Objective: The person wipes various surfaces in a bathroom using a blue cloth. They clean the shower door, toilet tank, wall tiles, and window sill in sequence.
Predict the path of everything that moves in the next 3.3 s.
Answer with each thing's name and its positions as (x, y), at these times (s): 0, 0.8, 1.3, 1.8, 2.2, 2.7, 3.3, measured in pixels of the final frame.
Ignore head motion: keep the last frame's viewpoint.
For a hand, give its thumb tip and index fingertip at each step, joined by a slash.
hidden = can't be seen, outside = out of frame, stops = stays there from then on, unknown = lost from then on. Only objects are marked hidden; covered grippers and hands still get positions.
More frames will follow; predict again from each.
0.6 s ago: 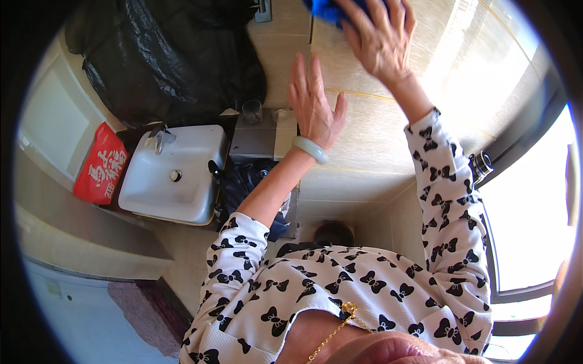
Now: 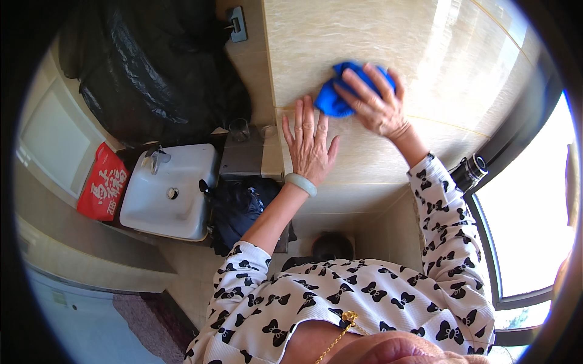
blue cloth: (351, 88) (423, 21) (403, 91) (349, 113) (395, 104) (415, 116) (347, 116)
left hand: (340, 135)/(324, 103) (342, 127)/(329, 81) (337, 121)/(327, 77) (322, 125)/(313, 86) (314, 136)/(292, 95) (318, 137)/(299, 96) (312, 146)/(314, 110)
right hand: (349, 99)/(335, 84) (405, 40)/(407, 13) (394, 105)/(395, 84) (353, 127)/(344, 109) (372, 114)/(386, 103) (394, 116)/(415, 111) (341, 129)/(345, 106)

